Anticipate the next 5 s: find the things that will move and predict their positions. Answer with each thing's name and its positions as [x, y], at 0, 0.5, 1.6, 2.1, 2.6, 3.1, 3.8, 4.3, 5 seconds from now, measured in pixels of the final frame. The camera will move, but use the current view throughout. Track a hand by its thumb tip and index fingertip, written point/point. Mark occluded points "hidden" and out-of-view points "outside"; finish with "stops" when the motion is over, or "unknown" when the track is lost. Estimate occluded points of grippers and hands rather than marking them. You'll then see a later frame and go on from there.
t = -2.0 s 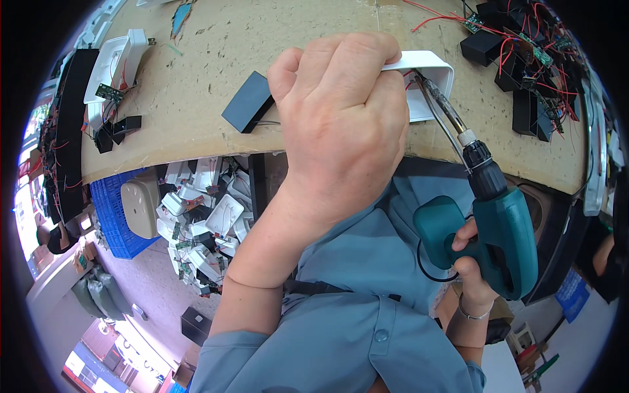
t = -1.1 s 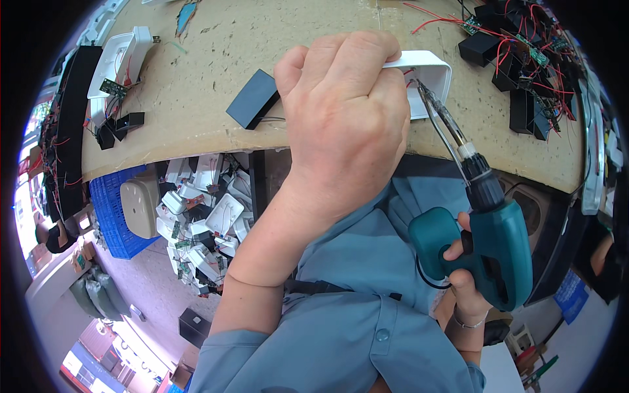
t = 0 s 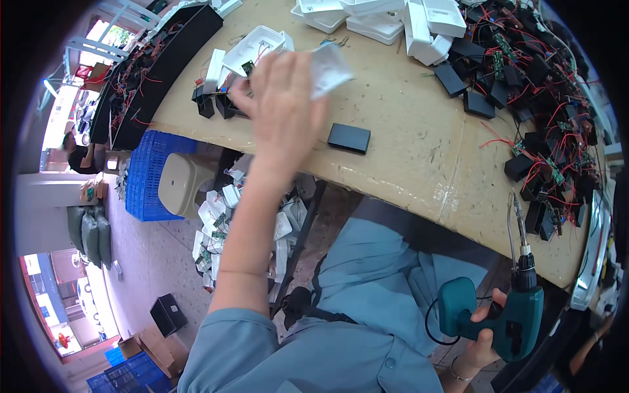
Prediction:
teal soldering gun: [517, 313] [518, 312] [533, 313] [529, 329] [531, 336] [536, 329] [537, 206] [532, 217] [538, 222]
white plastic housing: [322, 72] [242, 58] stops
black box with wired circuit board: [349, 139] [274, 116] hidden [280, 112] stops
white plastic housing: hidden hidden [432, 59] [481, 172] [481, 171] [481, 171] [475, 173] [469, 169] [466, 167]
black box with wired circuit board: hidden hidden hidden hidden hidden [473, 15] [386, 163] [379, 173] [383, 174]
left hand: [320, 96]/[310, 58] [248, 74]/[240, 67] [406, 82]/[407, 31] [450, 173]/[479, 141] [528, 151]/[537, 160] unknown
right hand: [483, 333]/[513, 293] [487, 332]/[511, 292] [506, 331]/[526, 295] [500, 343]/[526, 309] [504, 347]/[528, 318] [510, 344]/[535, 310] [541, 230]/[514, 185] [535, 246]/[513, 193] [539, 257]/[519, 202]

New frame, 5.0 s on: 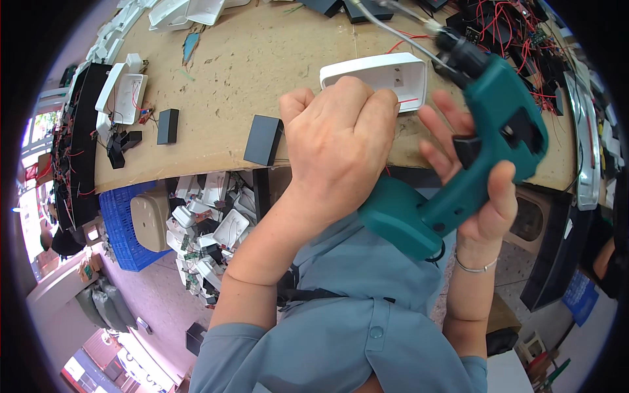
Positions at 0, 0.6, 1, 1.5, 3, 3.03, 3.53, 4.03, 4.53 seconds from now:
teal soldering gun: [502, 118] [506, 242] [494, 218] [494, 209] [495, 216] [495, 216] [505, 240] [523, 258] [527, 258]
white plastic housing: [374, 83] [388, 83] [391, 84] [392, 83] [393, 83] [393, 83] [391, 83] [372, 86] [372, 86]
left hand: [376, 121]/[379, 110] [365, 101]/[363, 103] [362, 96]/[362, 100] [376, 89]/[377, 87] [387, 99]/[391, 89] [387, 100]/[392, 89] [387, 99]/[393, 86] [373, 179]/[390, 170] [385, 170]/[400, 155]
right hand: [519, 168]/[468, 100] [464, 287]/[479, 223] [457, 256]/[476, 206] [456, 248]/[473, 204] [452, 258]/[481, 199] [453, 258]/[481, 199] [462, 284]/[487, 218] [479, 298]/[510, 231] [485, 296]/[516, 231]

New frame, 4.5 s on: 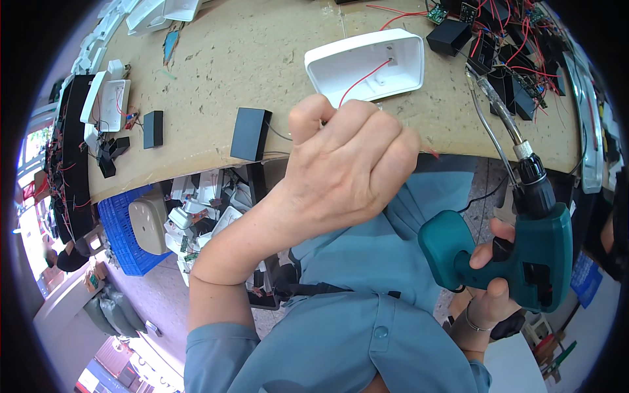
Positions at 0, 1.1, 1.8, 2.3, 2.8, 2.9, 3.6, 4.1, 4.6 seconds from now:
teal soldering gun: [538, 247] [512, 217] [506, 186] [506, 182] [508, 186] [508, 186] [508, 192] [505, 197] [532, 233]
white plastic housing: [365, 67] [383, 60] [384, 58] [388, 61] [388, 59] [388, 59] [388, 59] [386, 58] [381, 55]
left hand: [384, 156]/[399, 140] [364, 70]/[362, 72] [352, 67]/[354, 64] [354, 72]/[354, 69] [352, 71]/[352, 71] [352, 70]/[352, 70] [353, 68]/[353, 65] [367, 64]/[364, 62] [359, 62]/[356, 64]
right hand: [495, 288]/[525, 217] [476, 264]/[485, 200] [469, 233]/[478, 178] [470, 226]/[484, 177] [466, 233]/[484, 182] [466, 234]/[485, 179] [467, 235]/[486, 174] [460, 243]/[484, 181] [483, 273]/[506, 203]

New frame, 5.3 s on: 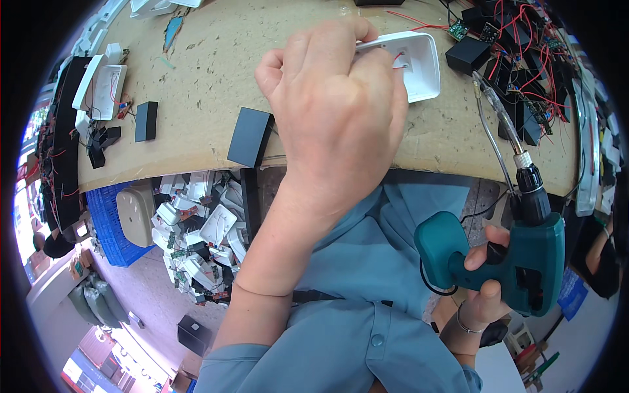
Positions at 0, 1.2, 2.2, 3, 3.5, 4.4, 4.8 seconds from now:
teal soldering gun: [532, 255] [540, 262] [549, 273] [551, 268] [555, 260] [557, 250] [554, 249]
white plastic housing: hidden outside [403, 89] [392, 88] stops
tangled black boxes with wired circuit boards: hidden hidden hidden [500, 11] outside [202, 2] [209, 23]
right hand: [487, 289]/[518, 224] [508, 297]/[529, 229] [524, 296]/[544, 247] [529, 288]/[550, 243] [532, 286]/[547, 233] [529, 284]/[543, 222] [527, 282]/[541, 219]

